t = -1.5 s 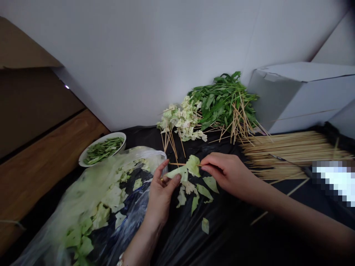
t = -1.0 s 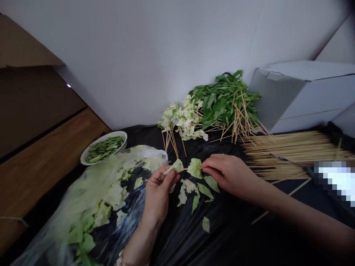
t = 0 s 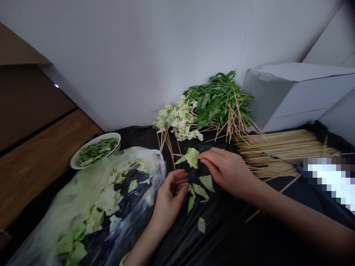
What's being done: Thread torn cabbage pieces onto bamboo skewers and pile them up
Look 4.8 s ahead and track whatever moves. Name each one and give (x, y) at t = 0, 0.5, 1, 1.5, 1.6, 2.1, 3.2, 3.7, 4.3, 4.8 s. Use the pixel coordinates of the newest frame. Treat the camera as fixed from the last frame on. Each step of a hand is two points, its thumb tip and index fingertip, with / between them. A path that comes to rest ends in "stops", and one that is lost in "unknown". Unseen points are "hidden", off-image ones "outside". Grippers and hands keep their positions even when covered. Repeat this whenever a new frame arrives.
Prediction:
bamboo skewer with cabbage: (208, 160) (209, 160) (205, 167) (204, 168) (204, 171) (204, 170) (208, 173) (210, 163) (207, 165) (208, 170)
broad green cabbage piece: (191, 157) (192, 157) (190, 166) (188, 168) (188, 170) (189, 169) (189, 170) (193, 162) (191, 164) (189, 170)
long green cabbage piece: (201, 191) (194, 186) (169, 170) (169, 174) (170, 174) (169, 172) (182, 169) (186, 162) (184, 166) (183, 172)
crinkled white cabbage piece: (184, 187) (184, 187) (184, 187) (184, 187) (184, 187) (184, 187) (184, 187) (186, 187) (173, 170) (168, 168)
left hand: (189, 186)/(186, 171) (188, 186)/(193, 183) (171, 173)/(167, 171) (171, 173)/(168, 171) (170, 173)/(168, 170) (170, 172)/(165, 170) (181, 178)/(174, 172) (181, 187)/(187, 177) (175, 174)/(169, 167) (172, 174)/(165, 164)
right hand: (203, 161)/(200, 163) (203, 161)/(199, 162) (201, 167)/(197, 169) (199, 168)/(196, 171) (198, 171)/(195, 173) (199, 170)/(196, 172) (201, 173)/(199, 175) (205, 165)/(201, 164) (203, 166)/(199, 169) (202, 171)/(199, 174)

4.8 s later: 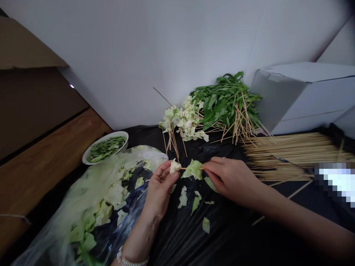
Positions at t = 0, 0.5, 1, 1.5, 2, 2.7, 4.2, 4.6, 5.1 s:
bamboo skewer with cabbage: (214, 170) (214, 172) (214, 172) (215, 179) (217, 179) (218, 180) (217, 180) (221, 158) (219, 159)
broad green cabbage piece: (195, 169) (194, 170) (193, 169) (192, 175) (193, 174) (193, 175) (193, 178) (201, 152) (200, 154)
crinkled white cabbage piece: (175, 166) (175, 168) (174, 167) (178, 168) (180, 169) (181, 169) (185, 171) (192, 148) (190, 150)
left hand: (178, 173)/(172, 163) (173, 168)/(170, 160) (173, 168)/(172, 164) (176, 170)/(178, 167) (178, 170)/(181, 167) (180, 171)/(184, 167) (184, 174)/(188, 167) (204, 193)/(205, 180) (213, 201)/(218, 186)
right hand: (208, 170)/(205, 174) (208, 173)/(203, 176) (209, 174)/(204, 178) (203, 175)/(204, 185) (206, 177)/(201, 182) (205, 178)/(203, 185) (201, 179)/(205, 191) (210, 158)/(203, 160) (210, 158)/(202, 160)

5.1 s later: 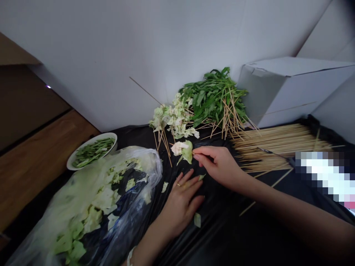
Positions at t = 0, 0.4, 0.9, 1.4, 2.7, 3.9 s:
bamboo skewer with cabbage: (206, 156) (207, 156) (206, 157) (205, 159) (204, 160) (204, 164)
broad green cabbage piece: (187, 151) (188, 152) (187, 153) (186, 154) (186, 156) (185, 159)
crinkled white cabbage piece: (177, 149) (177, 149) (177, 150) (176, 152) (176, 154) (175, 159)
triangular green cabbage piece: (201, 178) (174, 181) (176, 193) (177, 192) (188, 195) (163, 168)
left hand: (202, 197)/(207, 182) (176, 182)/(174, 174) (176, 194)/(176, 189) (176, 193)/(174, 195) (190, 203)/(181, 198) (164, 170)/(159, 170)
right hand: (197, 155)/(190, 157) (197, 156)/(189, 158) (196, 157)/(190, 160) (195, 158)/(188, 160) (194, 159)/(188, 161) (193, 162)/(188, 166)

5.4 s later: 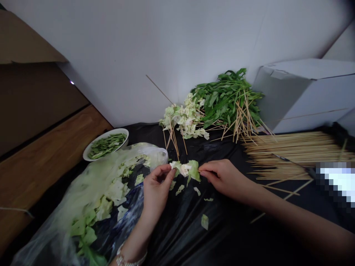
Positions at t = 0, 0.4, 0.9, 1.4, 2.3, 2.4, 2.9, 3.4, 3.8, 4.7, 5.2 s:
bamboo skewer with cabbage: (214, 174) (212, 177) (213, 176) (198, 170) (185, 164) (186, 165) (229, 106) (241, 98) (178, 112) (184, 121) (184, 121)
broad green cabbage piece: (194, 170) (193, 173) (193, 172) (182, 167) (168, 161) (171, 162) (231, 83) (253, 73) (175, 91) hidden hidden
crinkled white cabbage piece: (185, 169) (185, 170) (184, 169) (172, 162) (157, 158) (160, 159) (232, 71) (264, 58) (174, 86) hidden hidden
triangular green cabbage piece: (176, 168) (178, 167) (178, 166) (164, 161) (150, 158) (154, 159) (233, 62) (274, 48) (173, 81) hidden hidden
left hand: (175, 171)/(173, 168) (177, 172)/(176, 169) (181, 172)/(176, 169) (174, 170)/(162, 162) (161, 164)/(145, 159) (164, 165)/(146, 157) (196, 188)/(200, 178) (210, 216)/(218, 209) (210, 216)/(219, 210) (209, 208)/(217, 206) (210, 210)/(218, 206)
right hand: (201, 172)/(200, 179) (201, 174)/(202, 183) (201, 173)/(201, 182) (203, 171)/(199, 178) (215, 170)/(214, 178) (217, 171)/(218, 178) (223, 142)/(221, 145) (220, 127)/(221, 128) (176, 125)/(176, 128) (267, 149)/(263, 154) (261, 152)/(260, 155)

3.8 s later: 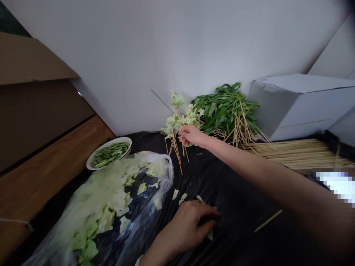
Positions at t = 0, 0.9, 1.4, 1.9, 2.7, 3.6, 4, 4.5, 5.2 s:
bamboo skewer with cabbage: (180, 122) (186, 130) stops
bare bamboo skewer: hidden hidden hidden (272, 169) (235, 189) stops
handful of torn cabbage: (115, 207) (115, 207) (115, 207) (115, 207) (115, 207) (114, 206) (113, 206) (110, 197) (101, 200)
left hand: (214, 224)/(223, 218) (212, 217)/(220, 214) (214, 219)/(221, 215) (181, 179)/(183, 175) (148, 176)/(138, 162) unknown
right hand: (179, 134)/(178, 137) (266, 157)/(263, 161) (261, 159)/(259, 162) (250, 166)/(249, 169) (209, 194)/(201, 192) (211, 193)/(203, 193) stops

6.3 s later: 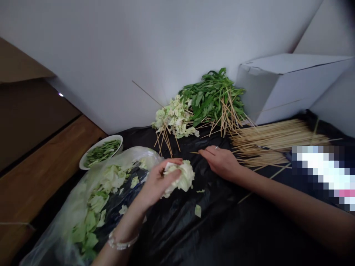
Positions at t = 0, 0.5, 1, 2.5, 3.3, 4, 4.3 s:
bare bamboo skewer: (227, 159) (229, 160) (229, 161) (209, 165) (205, 172) (200, 179) (200, 179)
handful of torn cabbage: (180, 177) (190, 188) stops
pale cabbage piece: hidden hidden hidden (175, 173) (174, 182) (174, 183) (176, 186)
left hand: (180, 169)/(182, 164) (176, 173)/(184, 165) (183, 180)/(188, 170) (182, 177)/(181, 175) (181, 185)/(183, 185) (176, 186)/(175, 183) (177, 187)/(176, 184)
right hand: (206, 157)/(200, 155) (204, 155)/(200, 155) (202, 159)/(200, 161) (181, 174)/(185, 172) (179, 183)/(181, 190) (180, 185)/(176, 189) (183, 183)/(177, 190)

